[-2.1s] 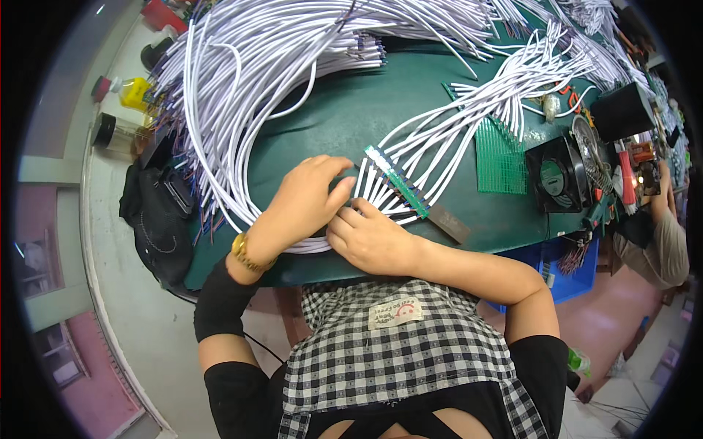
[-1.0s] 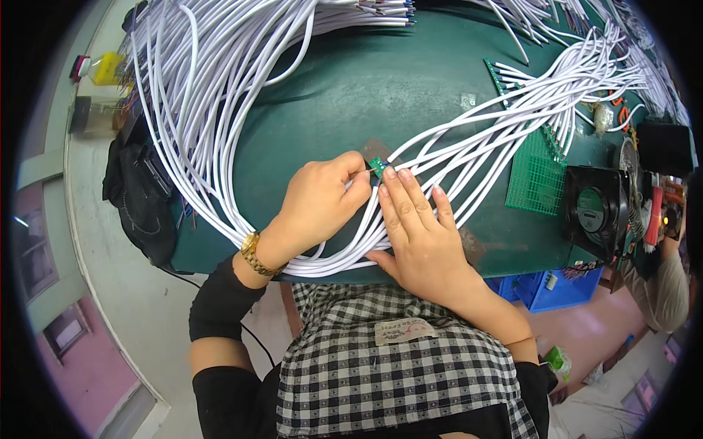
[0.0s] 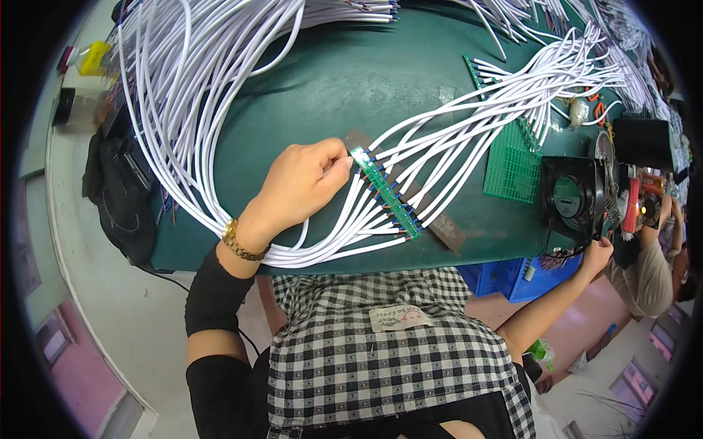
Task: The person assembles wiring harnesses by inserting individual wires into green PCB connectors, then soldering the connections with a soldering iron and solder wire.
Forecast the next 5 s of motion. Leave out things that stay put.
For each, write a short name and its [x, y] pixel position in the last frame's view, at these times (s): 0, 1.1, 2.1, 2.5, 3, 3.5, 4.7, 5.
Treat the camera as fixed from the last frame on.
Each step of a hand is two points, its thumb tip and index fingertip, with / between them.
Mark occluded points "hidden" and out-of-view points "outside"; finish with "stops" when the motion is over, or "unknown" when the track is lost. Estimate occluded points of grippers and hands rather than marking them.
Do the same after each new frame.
green soldering gun: hidden [457, 240] [438, 237] [442, 238] [441, 236] [471, 232] [444, 237] [446, 229]
white cable: [303, 233] [312, 220] [311, 218] [311, 219] [311, 220] [310, 219] hidden hidden
left hand: [348, 158]/[338, 168] [348, 162]/[339, 178] [347, 169]/[343, 178] [346, 170]/[342, 179] [347, 170]/[344, 179] [348, 164]/[342, 176] [342, 164]/[331, 156] [338, 172]/[338, 152]
right hand: [595, 227]/[603, 238] [432, 284]/[442, 248] [410, 277]/[412, 270] [412, 283]/[412, 274] [412, 279]/[413, 271] [434, 278]/[444, 246] [412, 274]/[413, 257] [423, 279]/[424, 242]

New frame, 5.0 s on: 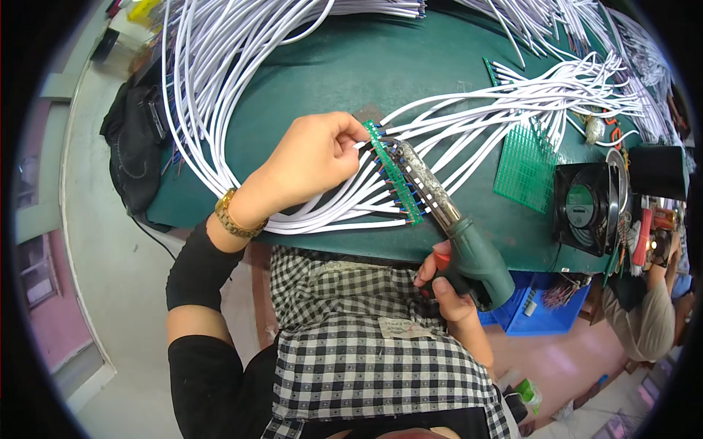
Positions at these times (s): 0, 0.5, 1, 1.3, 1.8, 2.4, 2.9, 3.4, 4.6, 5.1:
green soldering gun: [459, 229] [456, 226] [449, 219] [447, 216] [437, 225] [459, 232] [453, 227] [448, 229] [456, 232] [453, 236]
white cable: [312, 204] [336, 188] [340, 187] [341, 186] [341, 186] [344, 187] [342, 186] [365, 144] hidden hidden
left hand: [355, 156]/[357, 138] [372, 143]/[359, 144] [376, 144]/[361, 144] [373, 145]/[360, 142] [372, 145]/[359, 143] [372, 145]/[365, 144] [373, 146]/[365, 143] [372, 175]/[371, 169] [375, 156]/[369, 155] [375, 156]/[369, 155]
right hand: [430, 282]/[435, 241] [423, 272]/[428, 248] [424, 275]/[427, 263] [424, 273]/[436, 236] [413, 283]/[419, 262] [424, 280]/[424, 265] [421, 278]/[421, 260] [419, 272]/[429, 246] [430, 282]/[430, 268] [427, 284]/[429, 274]

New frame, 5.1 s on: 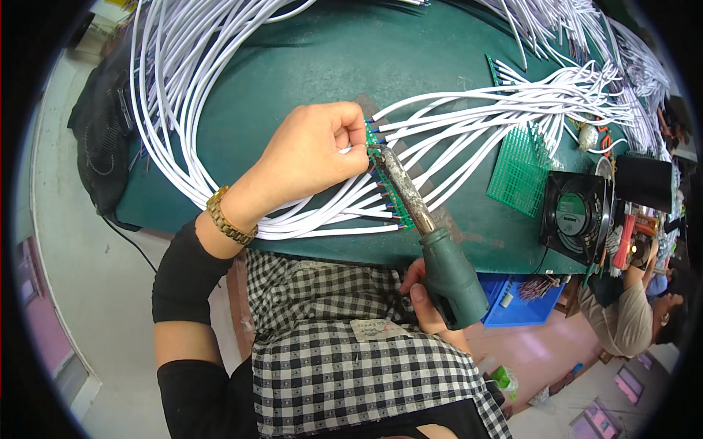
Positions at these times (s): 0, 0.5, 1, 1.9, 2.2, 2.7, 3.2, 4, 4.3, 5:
green soldering gun: [435, 238] [457, 254] [452, 250] [468, 247] [453, 251] [438, 251] [434, 254] [453, 260] [458, 263] [456, 265]
white cable: hidden hidden hidden [348, 174] [365, 177] [361, 173] [360, 172] [355, 176] hidden hidden
left hand: [355, 152]/[349, 151] [359, 152]/[353, 151] [358, 152]/[353, 148] [350, 173]/[356, 161] [351, 171]/[361, 163] [345, 169]/[355, 163] [346, 170]/[356, 164] [336, 176]/[356, 167] [353, 184]/[360, 172] [355, 188]/[358, 172]
right hand: [406, 287]/[408, 277] [415, 289]/[418, 277] [412, 285]/[420, 257] [423, 291]/[435, 258] [418, 289]/[420, 275] [414, 293]/[418, 275] [406, 294]/[413, 273] [413, 292]/[419, 283] stops

